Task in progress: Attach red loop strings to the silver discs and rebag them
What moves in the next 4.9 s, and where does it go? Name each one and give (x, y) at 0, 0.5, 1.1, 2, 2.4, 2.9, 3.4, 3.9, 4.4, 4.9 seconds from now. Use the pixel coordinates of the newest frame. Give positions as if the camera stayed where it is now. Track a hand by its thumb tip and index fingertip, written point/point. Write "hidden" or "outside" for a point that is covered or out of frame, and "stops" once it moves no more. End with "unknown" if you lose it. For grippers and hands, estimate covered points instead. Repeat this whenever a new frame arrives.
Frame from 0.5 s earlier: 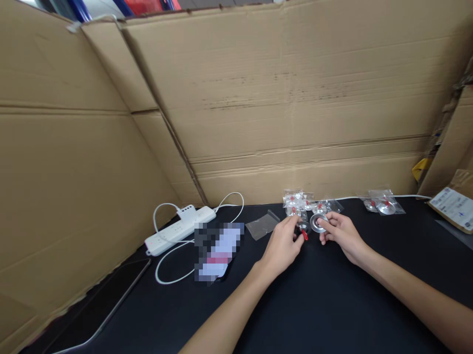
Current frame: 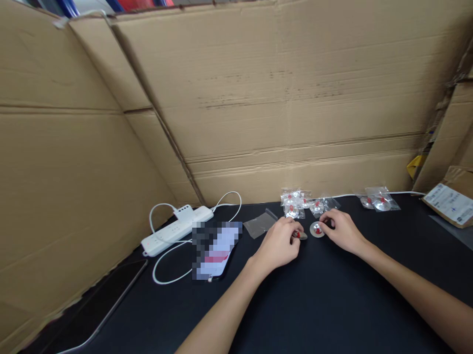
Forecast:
red loop string: (297, 233) hidden hidden (297, 238) (298, 237) (298, 237) (298, 237) (301, 234) (305, 231) (307, 248)
red loop string: (317, 230) (319, 229) (318, 228) (318, 228) (321, 232) (320, 231) (319, 230) (319, 229) (314, 229) (315, 244)
left hand: (294, 237)/(304, 236) (296, 235)/(304, 240) (297, 233)/(300, 242) (291, 238)/(297, 244) (287, 236)/(295, 238) (297, 229)/(296, 243) (298, 228)/(294, 243) (291, 229)/(291, 239) (301, 232)/(308, 233) (300, 231)/(304, 235)
right hand: (320, 223)/(320, 224) (320, 230)/(317, 235) (321, 227)/(324, 230) (323, 229)/(323, 235) (325, 227)/(323, 229) (321, 225)/(324, 230) (321, 225)/(323, 231) (322, 225)/(323, 231) (316, 232)/(312, 234) (318, 230)/(315, 230)

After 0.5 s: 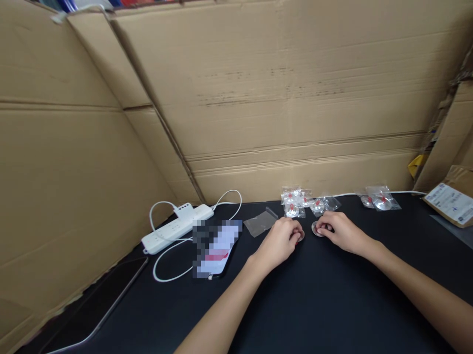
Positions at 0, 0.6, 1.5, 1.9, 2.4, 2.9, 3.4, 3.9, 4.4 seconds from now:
red loop string: hidden hidden (297, 237) (298, 235) (298, 236) (298, 236) (301, 233) (305, 230) (307, 246)
red loop string: (319, 227) (319, 227) (318, 227) (322, 230) (320, 230) (319, 229) (319, 228) (314, 228) (315, 243)
left hand: (297, 234)/(305, 239) (297, 232)/(300, 240) (291, 237)/(297, 242) (287, 235)/(295, 236) (297, 228)/(296, 241) (298, 226)/(294, 241) (291, 228)/(291, 238) (302, 230)/(308, 232) (300, 230)/(305, 233)

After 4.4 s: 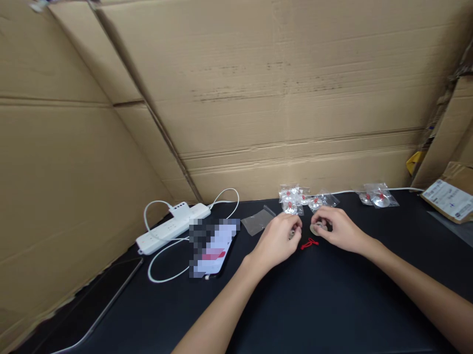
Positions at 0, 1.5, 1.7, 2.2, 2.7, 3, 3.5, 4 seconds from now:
silver metal disc: (293, 233) (295, 225) (295, 225) (299, 227) (304, 229) (304, 230) (307, 227) (308, 225)
red loop string: (305, 245) (307, 230) (307, 224) (310, 218) (309, 224) (310, 223) (314, 222) (315, 222)
left hand: (298, 228)/(303, 232) (291, 226)/(296, 226) (293, 227)/(297, 224) (298, 227)/(300, 228) (308, 226)/(307, 229) (310, 228)/(309, 227) (312, 227)/(309, 223) (312, 225)/(312, 222)
right hand: (317, 227)/(313, 227) (307, 227)/(308, 228) (312, 223)/(313, 219) (314, 217)/(318, 218) (308, 225)/(305, 223) (307, 227)/(305, 224) (311, 223)/(309, 227) (313, 220)/(311, 226)

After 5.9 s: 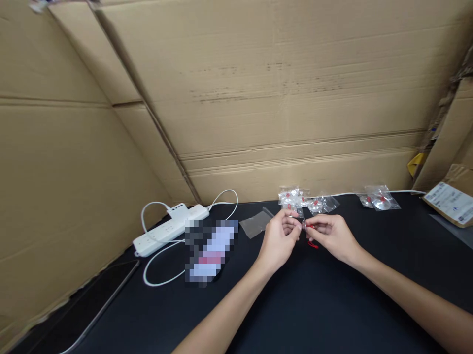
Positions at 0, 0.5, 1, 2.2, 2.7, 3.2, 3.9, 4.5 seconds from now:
silver metal disc: (303, 227) (299, 227) (303, 229) (308, 230) (302, 226) (295, 223) (294, 225) (289, 231)
red loop string: (308, 226) (306, 228) (306, 229) (309, 229) (308, 226) (300, 224) (292, 225) (289, 232)
left hand: (302, 227)/(300, 218) (300, 227)/(301, 223) (304, 231)/(303, 227) (307, 230)/(307, 226) (307, 226)/(298, 224) (301, 223)/(294, 224) (297, 225)/(297, 225) (291, 228)/(291, 228)
right hand: (305, 230)/(303, 227) (303, 231)/(301, 232) (304, 232)/(299, 236) (310, 230)/(308, 240) (304, 238)/(299, 216) (304, 235)/(301, 217) (315, 223)/(308, 219) (320, 224)/(323, 225)

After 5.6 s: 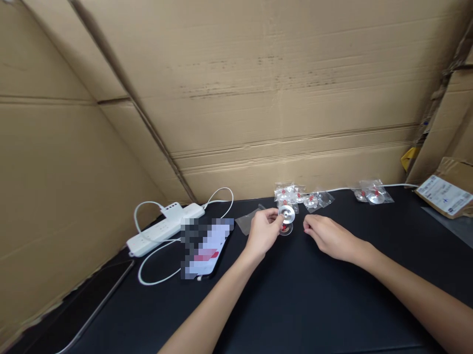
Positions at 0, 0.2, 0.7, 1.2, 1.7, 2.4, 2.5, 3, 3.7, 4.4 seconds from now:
silver metal disc: (287, 214) (287, 214) (296, 223) (299, 224) (303, 224) (301, 224) (302, 224) (301, 223) (305, 220) (304, 218)
red loop string: (306, 231) (306, 224) (302, 224) (303, 221) (313, 222) (307, 222) (306, 222) (305, 221) (298, 220) (302, 218)
left hand: (286, 216)/(288, 219) (288, 217)/(291, 219) (303, 225)/(305, 227) (306, 229)/(309, 230) (306, 225)/(305, 223) (306, 224)/(303, 224) (306, 224)/(303, 224) (305, 224)/(301, 224) (301, 222)/(299, 219) (299, 220)/(296, 216)
right hand: (310, 230)/(308, 234) (309, 223)/(307, 227) (306, 223)/(299, 225) (308, 222)/(305, 228) (307, 221)/(305, 227) (305, 223)/(301, 227) (303, 223)/(300, 226) (302, 223)/(299, 223) (302, 222)/(303, 215) (304, 223)/(301, 221)

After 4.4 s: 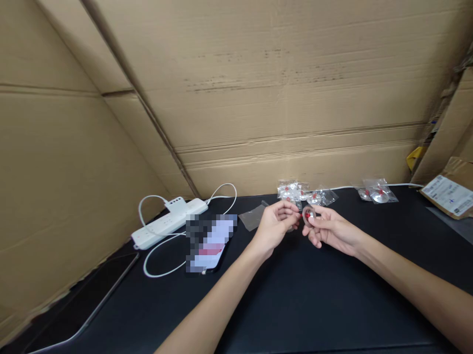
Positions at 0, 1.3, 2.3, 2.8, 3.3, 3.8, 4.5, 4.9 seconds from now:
silver metal disc: hidden (297, 222) (296, 214) (292, 213) (291, 218) (286, 215) (287, 214) (287, 208)
silver metal disc: (309, 215) (300, 211) (302, 207) (296, 209) (300, 214) (294, 211) (296, 210) (299, 209)
left hand: (303, 217)/(300, 212) (304, 218)/(304, 219) (298, 207)/(301, 204) (307, 218)/(302, 206) (310, 222)/(307, 208) (303, 219)/(301, 204) (301, 217)/(301, 202) (294, 213)/(294, 206)
right hand: (309, 220)/(306, 218) (307, 222)/(296, 205) (307, 220)/(300, 198) (309, 212)/(310, 217) (310, 214)/(318, 225) (309, 216)/(308, 219) (311, 212)/(303, 214) (313, 209)/(305, 209)

